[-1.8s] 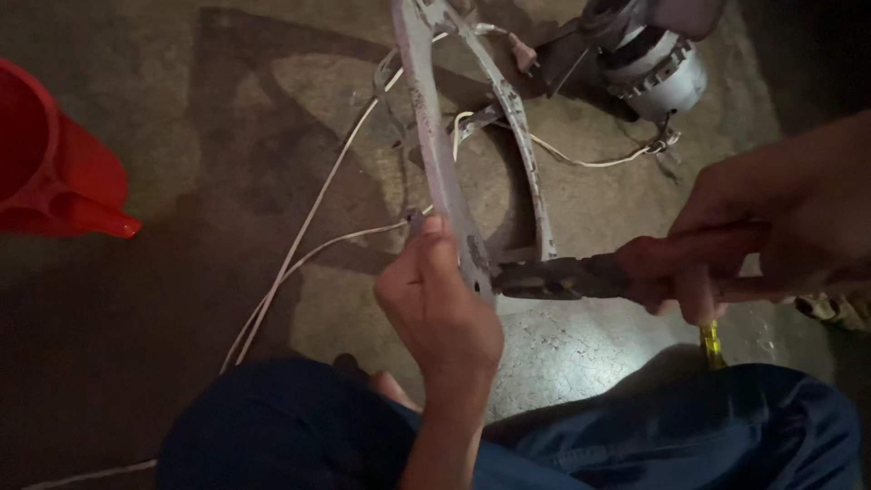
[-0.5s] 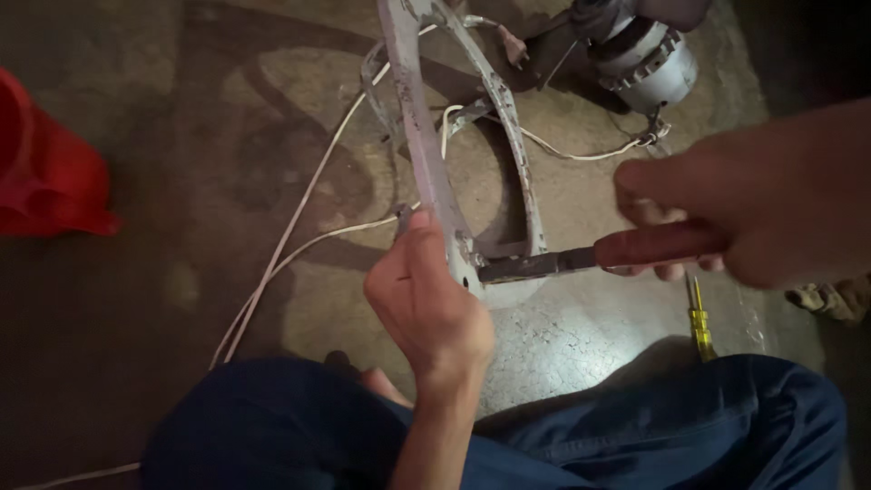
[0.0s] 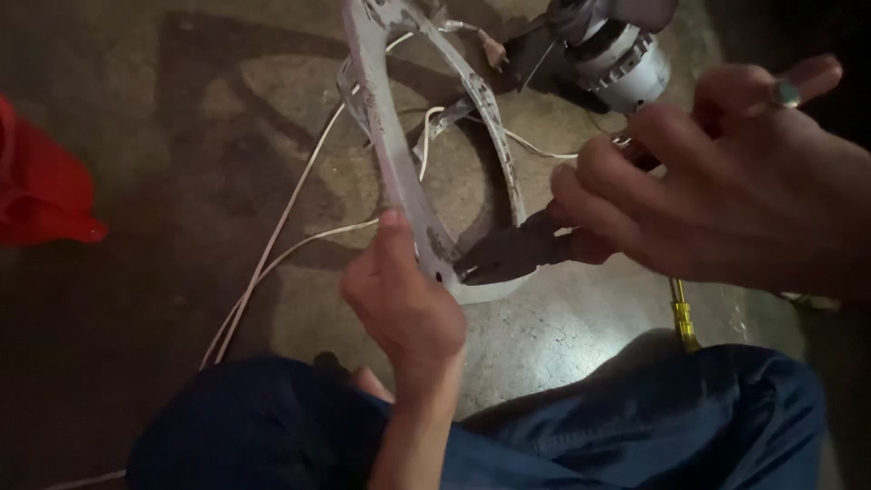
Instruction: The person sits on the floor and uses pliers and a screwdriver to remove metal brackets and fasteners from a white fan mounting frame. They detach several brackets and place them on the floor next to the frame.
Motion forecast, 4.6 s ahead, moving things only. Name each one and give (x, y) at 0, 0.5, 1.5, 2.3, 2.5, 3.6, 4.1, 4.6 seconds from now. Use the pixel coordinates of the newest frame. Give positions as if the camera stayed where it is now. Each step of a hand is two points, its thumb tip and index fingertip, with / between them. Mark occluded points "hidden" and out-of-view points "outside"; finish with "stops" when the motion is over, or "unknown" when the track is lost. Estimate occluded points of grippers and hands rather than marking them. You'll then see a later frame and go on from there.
white metal fan frame: (435, 143) (441, 137) (438, 142) (443, 142) (466, 153) (449, 173) (471, 199) (474, 198)
red-handled pliers: (565, 231) (582, 244) (591, 260) (606, 310) (577, 368) outside outside (507, 394)
left hand: (388, 217)/(437, 235) (388, 211)/(438, 248) (387, 212)/(438, 242) (380, 206)/(421, 245) (386, 219)/(428, 255) (313, 233)/(352, 245) (416, 286)/(382, 271) (439, 323)/(425, 291)
right hand: (600, 247)/(611, 161) (703, 263)/(626, 263) (714, 277)/(653, 275) (653, 337)/(630, 311) (595, 393)/(572, 356) outside outside/(673, 458) (537, 427)/(537, 389)

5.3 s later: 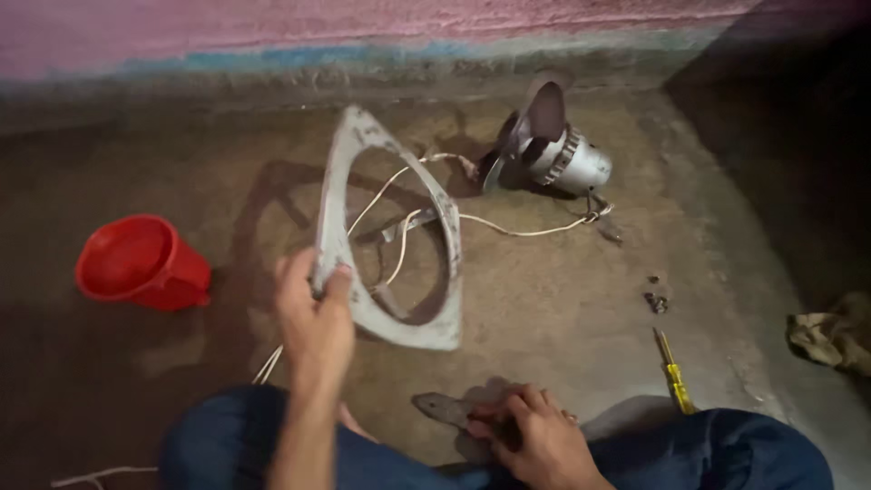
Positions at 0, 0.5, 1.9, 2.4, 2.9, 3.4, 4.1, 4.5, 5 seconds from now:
white metal fan frame: (389, 231) (453, 303) (435, 302) (431, 301) (433, 300) (434, 300) (436, 296) (442, 296) (448, 307)
red-handled pliers: (474, 416) (494, 416) stops
yellow screwdriver: (672, 373) (672, 373) (639, 341) (549, 359) (552, 359) (530, 338) (511, 336) (525, 333) (535, 336)
left hand: (343, 271)/(326, 251) (362, 385)/(393, 349) (499, 361)/(489, 341) (490, 351)/(498, 336) (492, 351)/(498, 343) (488, 354)/(490, 343) (503, 353)/(497, 347) (511, 351)/(508, 347) (531, 335)/(535, 344)
right hand: (497, 445)/(502, 413) (593, 349)/(560, 333) (646, 349)/(659, 345) (543, 364)/(545, 351) (543, 358)/(548, 354) (532, 335)/(552, 333) (525, 339)/(520, 336) (551, 337)/(554, 331) (548, 341)/(554, 329)

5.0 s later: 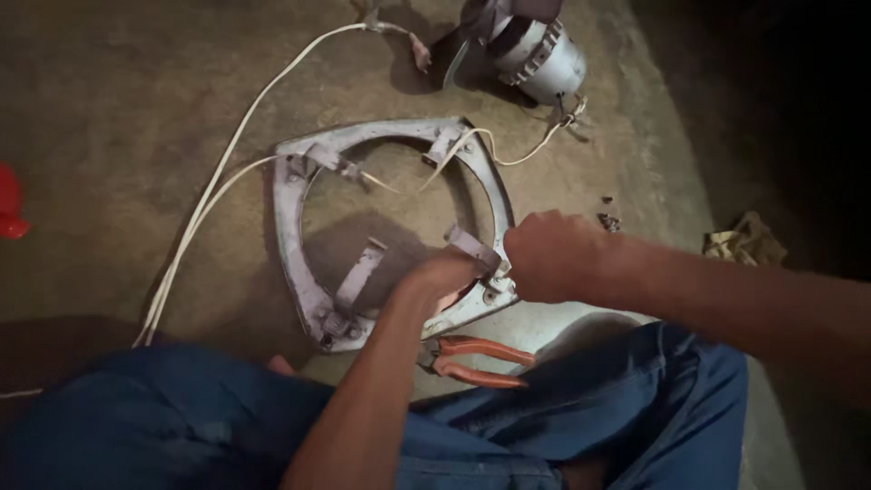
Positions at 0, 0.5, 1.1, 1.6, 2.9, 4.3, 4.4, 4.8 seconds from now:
white metal fan frame: (392, 231) (395, 231) (396, 231) (392, 234) (400, 157) (408, 189) (418, 190) (440, 222)
red-handled pliers: (463, 358) (463, 358) (463, 358) (463, 358) (441, 367) (453, 315) (457, 316) (458, 325)
yellow screwdriver: (508, 271) (505, 278) (503, 274) (505, 278) (585, 336) stops
left hand: (489, 266)/(491, 275) (490, 268)/(487, 272) (486, 269)/(488, 271) (485, 266)/(488, 271) (421, 234)/(432, 192) (479, 246)/(436, 176) (493, 248)/(456, 186) (536, 300)/(490, 235)
right hand: (530, 278)/(534, 265) (538, 287)/(543, 279) (541, 292)/(541, 287) (528, 288)/(531, 274) (467, 390)/(462, 359) (468, 378)/(440, 336) (472, 375)/(443, 336) (446, 377)/(446, 353)

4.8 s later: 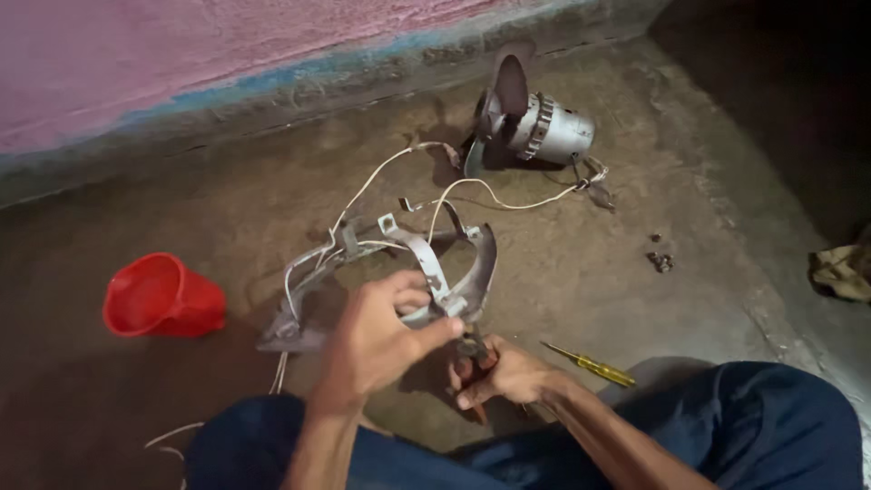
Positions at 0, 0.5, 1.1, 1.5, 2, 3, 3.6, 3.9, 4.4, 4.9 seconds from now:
white metal fan frame: (385, 283) (389, 285) (395, 288) (391, 280) (394, 284) (393, 298) (389, 299) (389, 298) (390, 298) (396, 297)
red-handled pliers: (472, 362) (477, 362) (484, 358) (476, 356) (484, 345) (480, 360) (473, 355) (470, 353) (470, 353) (478, 355)
yellow screwdriver: (592, 365) (592, 365) (592, 365) (592, 365) (592, 365) (500, 254) (423, 268) (395, 290) (399, 248) (405, 246)
left hand: (458, 327)/(438, 286) (463, 330)/(433, 281) (464, 334)/(433, 283) (511, 369)/(461, 342) (511, 341)/(486, 336) (505, 351)/(478, 342) (496, 343)/(480, 338) (496, 339)/(475, 333) (491, 338)/(480, 335) (496, 346)/(484, 341)
right hand: (466, 407)/(461, 385) (475, 396)/(468, 385) (480, 390)/(476, 384) (479, 381)/(476, 368) (479, 379)/(475, 363) (521, 270)/(502, 246) (455, 164)/(460, 179) (445, 194)/(458, 222) (396, 149)/(413, 164) (389, 153)/(406, 165)

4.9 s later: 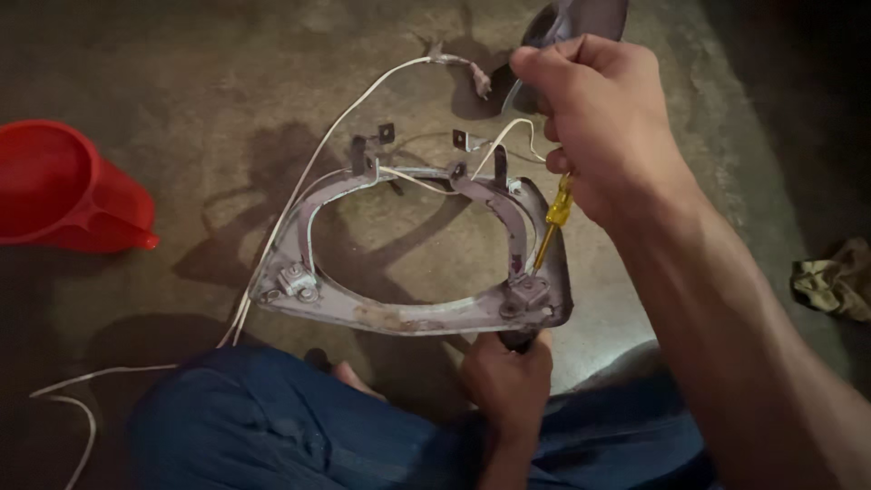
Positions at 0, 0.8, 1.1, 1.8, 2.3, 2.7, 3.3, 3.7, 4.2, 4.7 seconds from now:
yellow screwdriver: (559, 210) (543, 254) (534, 257) (545, 208) (549, 209) (552, 207) (559, 203) stops
right hand: (522, 56)/(543, 83) (583, 53)/(563, 140) (537, 74)/(536, 158) (538, 162)/(577, 131) (545, 167)/(537, 129) (542, 160)/(540, 116) (553, 170)/(544, 125) (544, 168)/(534, 114) (548, 179)/(537, 117) (550, 180)/(539, 121)

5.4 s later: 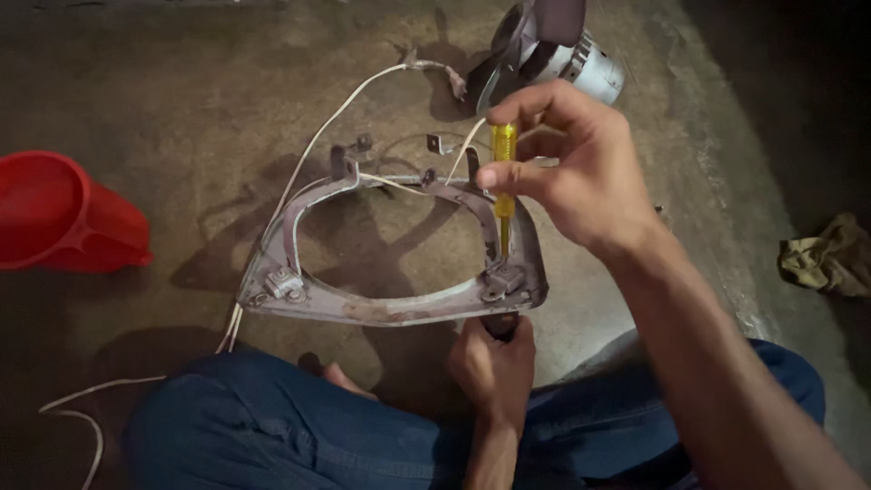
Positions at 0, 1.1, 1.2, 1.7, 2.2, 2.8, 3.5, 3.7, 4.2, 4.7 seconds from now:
white metal fan frame: (393, 252) (395, 252) (394, 252) (397, 253) (396, 252) (394, 251) (395, 253) (400, 249) (415, 233) (442, 223)
red-handled pliers: (499, 325) (499, 327) (498, 326) (502, 328) (500, 326) (500, 326) (498, 329) (505, 327) (534, 351) (558, 346)
yellow screwdriver: (505, 191) (508, 190) (511, 188) (507, 190) (509, 189) (516, 181) (635, 315) (616, 330) stops
left hand: (520, 318)/(499, 314) (522, 318)/(496, 307) (524, 318)/(498, 309) (523, 319)/(499, 311) (523, 320)/(501, 313) (520, 321)/(498, 312) (526, 323)/(500, 315) (531, 326)/(509, 322) (551, 358)/(508, 334) (504, 253)/(562, 199)
right hand: (481, 177)/(495, 126) (495, 170)/(492, 114) (511, 170)/(499, 112) (514, 174)/(498, 118) (511, 168)/(504, 122) (490, 180)/(513, 120) (620, 254)/(608, 219) (554, 354)/(538, 300) (532, 373)/(513, 364) (585, 403)/(531, 352)

